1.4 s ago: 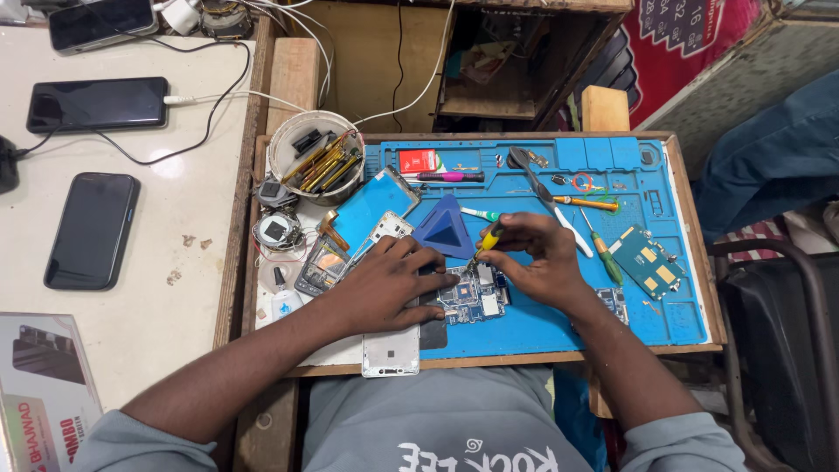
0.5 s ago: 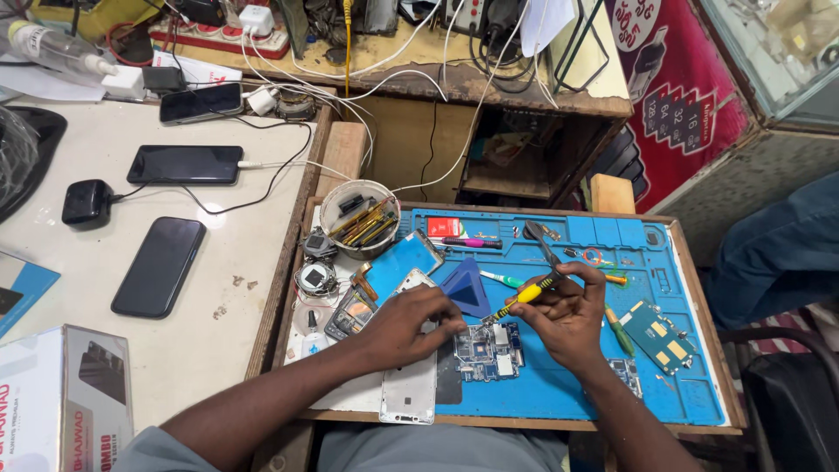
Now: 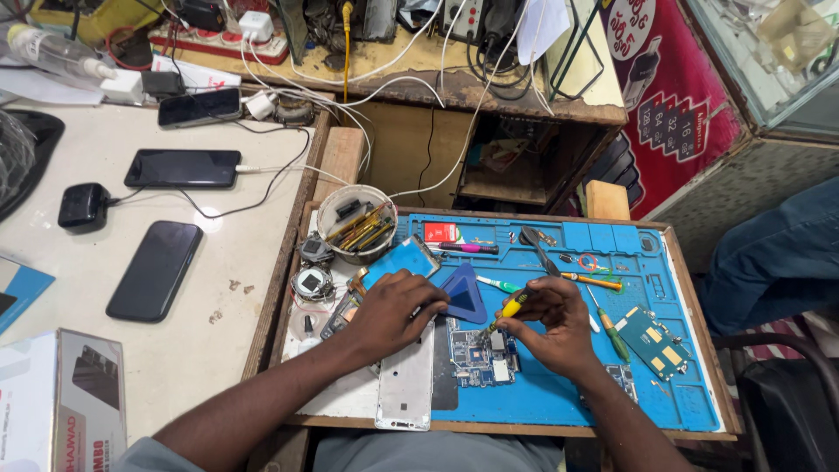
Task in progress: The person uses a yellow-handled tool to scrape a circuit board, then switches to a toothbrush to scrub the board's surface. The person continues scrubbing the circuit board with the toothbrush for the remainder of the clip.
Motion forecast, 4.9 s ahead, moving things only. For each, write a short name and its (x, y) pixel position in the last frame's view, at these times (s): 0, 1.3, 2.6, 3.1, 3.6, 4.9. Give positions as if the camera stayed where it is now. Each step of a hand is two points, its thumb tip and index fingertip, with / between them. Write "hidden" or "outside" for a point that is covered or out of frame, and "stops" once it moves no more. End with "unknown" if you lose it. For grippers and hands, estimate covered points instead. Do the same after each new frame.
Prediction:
left hand: (443, 310)/(441, 303) (451, 325)/(461, 311) (459, 397)/(468, 369) (459, 421)/(450, 401) (438, 323)/(449, 319) (407, 271)/(432, 249)
right hand: (505, 325)/(529, 286) (513, 310)/(545, 277) (505, 315)/(519, 283) (503, 314)/(519, 280) (504, 310)/(522, 276) (503, 324)/(511, 287)

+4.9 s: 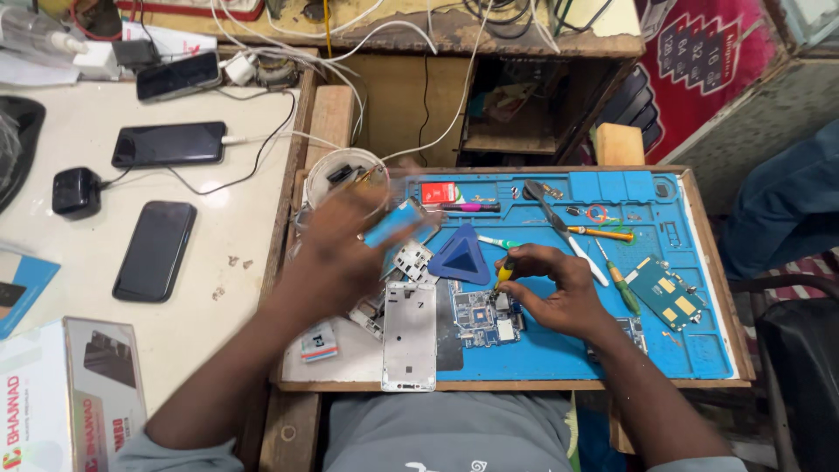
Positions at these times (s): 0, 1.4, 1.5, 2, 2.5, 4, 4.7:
yellow-handled scraping tool: (505, 273) (492, 278) (491, 277) (489, 277) (484, 281) (489, 304) (484, 306)
left hand: (397, 244)/(421, 219) (457, 327)/(451, 287) (456, 328)/(450, 287) (455, 327)/(450, 286) (455, 327)/(451, 286) (453, 338)/(454, 297) (453, 334)/(455, 304)
right hand: (505, 289)/(511, 251) (492, 292)/(505, 259) (491, 292)/(504, 259) (492, 291)/(507, 260) (487, 294)/(508, 269) (487, 322)/(495, 286) (481, 324)/(488, 293)

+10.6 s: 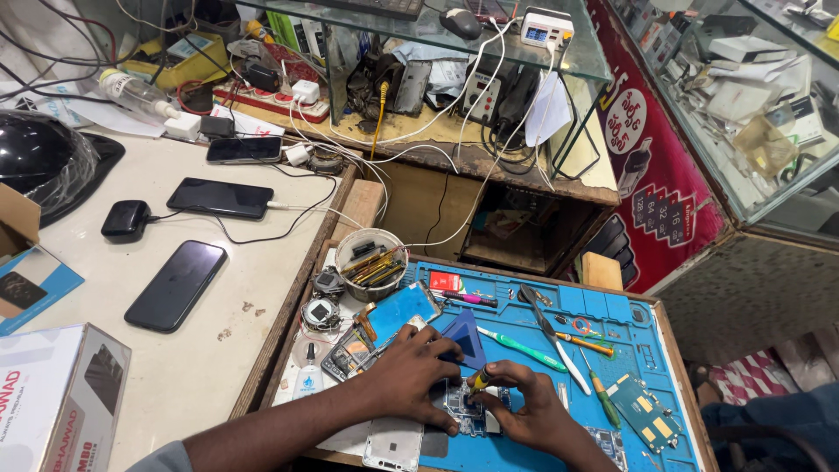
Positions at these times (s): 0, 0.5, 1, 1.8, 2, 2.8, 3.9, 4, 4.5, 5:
right hand: (480, 401)/(490, 365) (474, 406)/(491, 367) (478, 405)/(491, 371) (477, 406)/(491, 374) (474, 403)/(493, 374) (476, 401)/(487, 372) (477, 401)/(490, 366) (477, 400)/(490, 367) (477, 402)/(492, 362) (483, 392)/(503, 354)

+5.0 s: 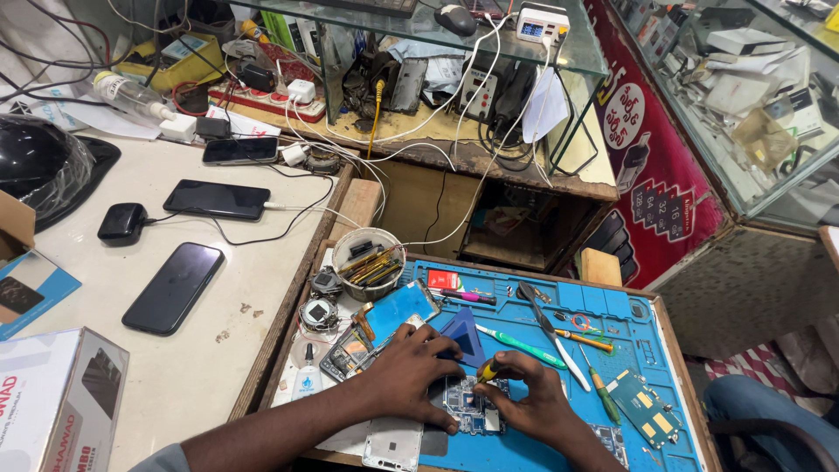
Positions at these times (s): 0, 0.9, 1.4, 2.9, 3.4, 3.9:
yellow-handled scraping tool: (489, 371) (491, 367) (495, 358) (493, 364) (503, 353) (494, 359)
right hand: (481, 391)/(500, 353) (483, 385)/(503, 341) (486, 381)/(506, 338) (486, 381)/(507, 333) stops

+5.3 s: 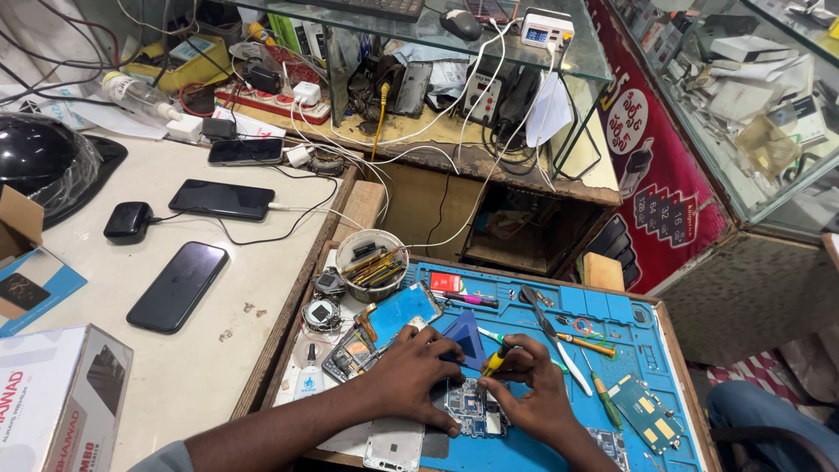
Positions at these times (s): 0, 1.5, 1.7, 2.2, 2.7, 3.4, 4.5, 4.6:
yellow-handled scraping tool: (494, 362) (500, 355) (494, 360) (509, 350) (497, 356) (499, 352) (523, 319) (523, 322)
right hand: (488, 382)/(511, 333) (488, 379)/(512, 331) (487, 380)/(511, 331) (496, 372)/(520, 324) (491, 375)/(516, 326) (493, 370)/(518, 322) (530, 353)/(519, 318) (530, 356)/(519, 329)

